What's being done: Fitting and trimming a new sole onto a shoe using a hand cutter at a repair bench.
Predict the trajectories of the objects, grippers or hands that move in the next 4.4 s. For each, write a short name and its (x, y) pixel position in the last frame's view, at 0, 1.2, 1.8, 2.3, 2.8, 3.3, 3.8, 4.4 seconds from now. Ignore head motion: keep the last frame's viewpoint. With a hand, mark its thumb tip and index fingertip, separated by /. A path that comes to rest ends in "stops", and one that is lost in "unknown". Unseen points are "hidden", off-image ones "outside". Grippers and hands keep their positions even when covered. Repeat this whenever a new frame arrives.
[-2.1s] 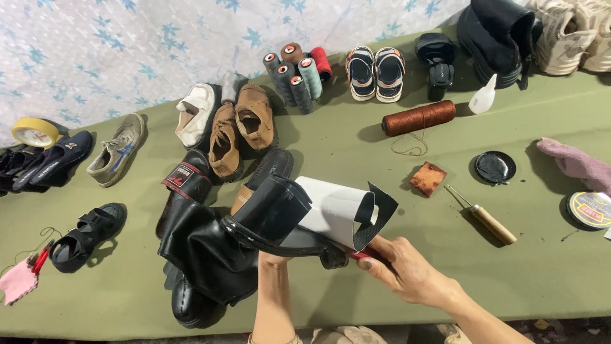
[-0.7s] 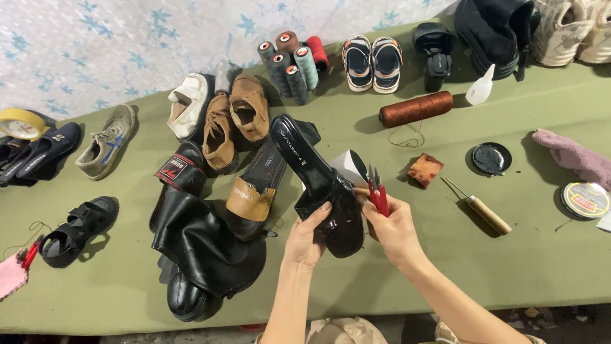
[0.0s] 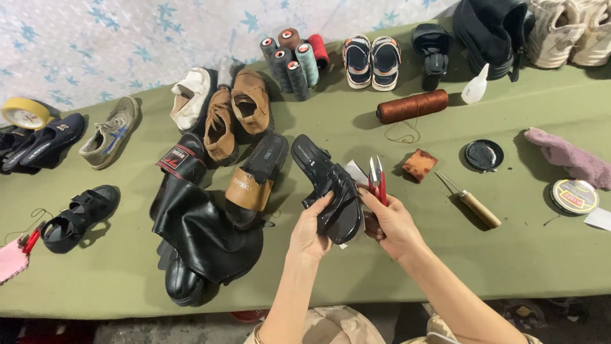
black heeled slide sandal: (329, 191) (318, 199) (306, 198) (306, 187) (307, 201) (307, 215) (310, 204) (317, 178)
red thread snips: (378, 183) (385, 200) (383, 203) (375, 184) (379, 199) (389, 199) (393, 187) (392, 174)
curled black and white sole sheet: (358, 177) (318, 169) (308, 157) (306, 156) (301, 165) (309, 169) (317, 156) (321, 141)
left hand: (333, 192)/(340, 192) (331, 201)/(326, 191) (315, 207)/(317, 198) (320, 193)/(325, 190) (334, 180)/(334, 183) (312, 207)/(325, 175) (309, 197)/(326, 169) (298, 191)/(328, 162)
right hand: (358, 187)/(361, 200) (374, 219)/(381, 221) (364, 212)/(364, 195) (362, 192)/(359, 176) (368, 198)/(357, 175) (377, 203)/(365, 180) (370, 190)/(371, 173) (373, 176)/(372, 163)

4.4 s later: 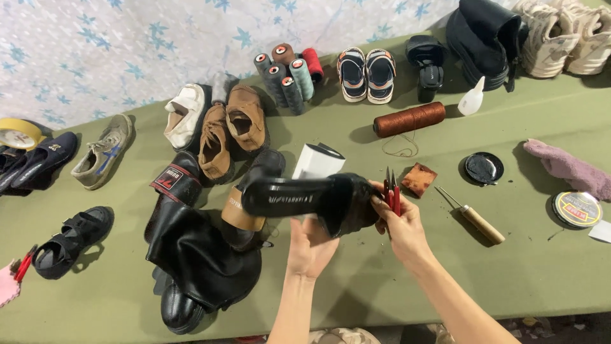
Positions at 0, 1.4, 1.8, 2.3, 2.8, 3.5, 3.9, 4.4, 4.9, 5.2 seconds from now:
black heeled slide sandal: (315, 201) (303, 195) (299, 200) (294, 200) (293, 201) (296, 200) (293, 199) (296, 197) (300, 195) (303, 191)
red thread snips: (392, 194) (390, 196) (382, 202) (368, 223) (361, 221) (361, 217) (369, 221) (379, 198) (382, 195) (377, 197)
curled black and white sole sheet: (318, 163) (310, 167) (306, 170) (303, 169) (301, 169) (301, 170) (294, 169) (292, 168) (299, 167) (303, 162)
left hand: (296, 216)/(326, 184) (301, 197)/(311, 197) (300, 205)/(311, 204) (292, 207)/(301, 195) (297, 204)/(300, 196) (299, 204)/(306, 196) (292, 199)/(299, 192) (302, 200)/(303, 196) (306, 201)/(304, 200) (309, 194)/(305, 192)
right hand: (372, 197)/(371, 183) (368, 209)/(362, 203) (368, 208)/(355, 215) (373, 219)/(353, 205) (366, 223)/(351, 213) (363, 214)/(351, 199) (372, 218)/(359, 204) (364, 202)/(360, 201) (361, 205)/(364, 202) (361, 205)/(368, 214)

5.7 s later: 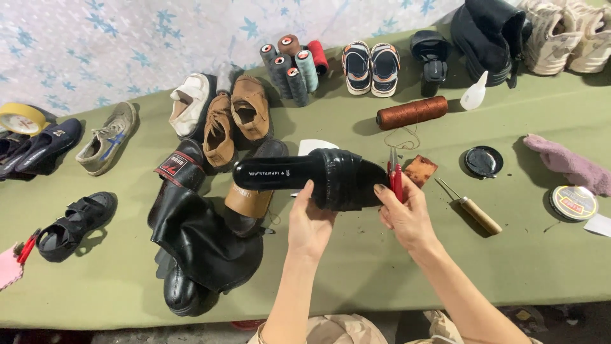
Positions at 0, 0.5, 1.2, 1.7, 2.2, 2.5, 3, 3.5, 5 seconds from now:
black heeled slide sandal: (317, 178) (333, 197) (336, 208) (335, 219) (341, 222) (339, 229) (339, 228) (336, 227) (342, 225)
red thread snips: (395, 178) (388, 182) (369, 191) (356, 195) (387, 170) (375, 190) (371, 195) (364, 201) (360, 194)
curled black and white sole sheet: (315, 147) (323, 178) (347, 155) (335, 163) (331, 174) (366, 206) (365, 206) (348, 181) (344, 171)
left hand: (310, 180)/(317, 177) (324, 205)/(330, 202) (352, 204)/(364, 170) (362, 210)/(346, 206) (346, 204)/(345, 192) (334, 195)/(333, 180) (332, 200)/(324, 175) (329, 197)/(322, 170) (329, 193)/(324, 168)
right hand: (375, 186)/(387, 195) (379, 193)/(383, 196) (369, 202)/(375, 197) (363, 201)/(361, 198) (370, 186)/(373, 162) (385, 197)/(369, 185) (381, 204)/(368, 187) (374, 210)/(361, 195) (370, 201)/(357, 188)

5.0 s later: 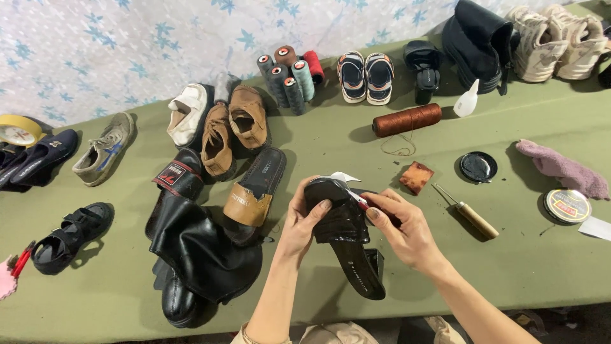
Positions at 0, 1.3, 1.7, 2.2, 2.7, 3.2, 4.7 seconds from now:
left hand: (330, 201)/(324, 176) (328, 202)/(322, 178) (331, 202)/(325, 179) (332, 202)/(326, 177) (337, 205)/(332, 181) (338, 208)/(333, 184) (345, 214)/(342, 189)

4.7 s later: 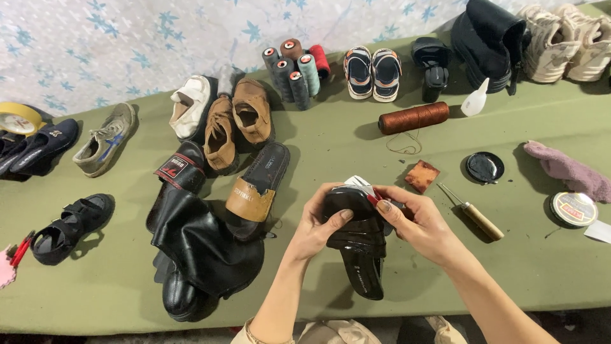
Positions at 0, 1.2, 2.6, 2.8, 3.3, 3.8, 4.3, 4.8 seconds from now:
black heeled slide sandal: (357, 236) (348, 227) (355, 222) (355, 225) (336, 231) (327, 237) (328, 239) (322, 244)
red thread snips: (372, 198) (385, 194) (380, 198) (379, 199) (410, 190) (374, 210) (368, 210) (376, 208)
curled black and white sole sheet: (357, 183) (332, 180) (330, 177) (345, 179) (352, 193) (347, 203) (348, 218) (345, 219)
left hand: (352, 212)/(350, 187) (348, 210)/(344, 190) (354, 208)/(350, 180) (352, 211)/(333, 169) (319, 206)/(317, 193) (291, 194)/(292, 178) (301, 189)/(306, 180) (302, 191)/(305, 193)
right hand: (382, 200)/(366, 190) (361, 209)/(361, 188) (365, 201)/(364, 198) (363, 204)/(362, 200) (390, 196)/(367, 171) (359, 217)/(355, 206) (355, 218)/(350, 208) (357, 210)/(350, 204)

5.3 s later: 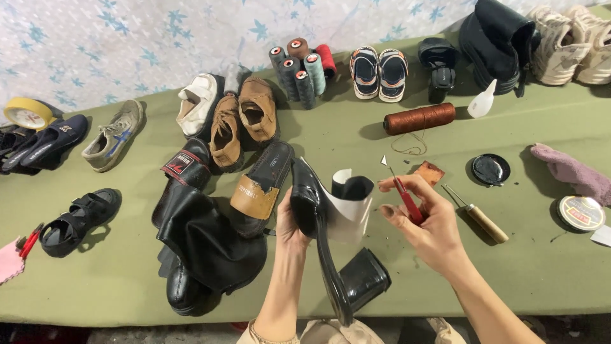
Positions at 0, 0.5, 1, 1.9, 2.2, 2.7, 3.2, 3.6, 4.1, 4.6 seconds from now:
black heeled slide sandal: (323, 239) (317, 240) (322, 240) (342, 209) (354, 204) (367, 194) (382, 201) (392, 214) (402, 228) (379, 208)
red thread snips: (407, 200) (386, 203) (394, 205) (386, 196) (389, 191) (397, 183) hidden hidden hidden (407, 191)
curled black and white sole sheet: (347, 206) (346, 202) (355, 203) (371, 198) (327, 218) (334, 217) (341, 215) (348, 216) (373, 245) (344, 223)
left hand: (301, 185)/(298, 192) (299, 187)/(293, 191) (294, 183)/(293, 194) (316, 170)/(313, 160) (344, 157)/(340, 150) (353, 150)/(349, 148) (353, 133)/(370, 145) (363, 177)/(365, 155) (385, 194)/(365, 165) (341, 196)/(355, 168)
right hand: (381, 207)/(380, 185) (358, 222)/(363, 193) (365, 221)/(374, 201) (363, 211)/(364, 199) (360, 206)/(371, 208) (370, 191)/(382, 196) (387, 194)/(397, 201) (387, 202)/(393, 213) (388, 215)/(402, 222) (381, 206)/(391, 208)

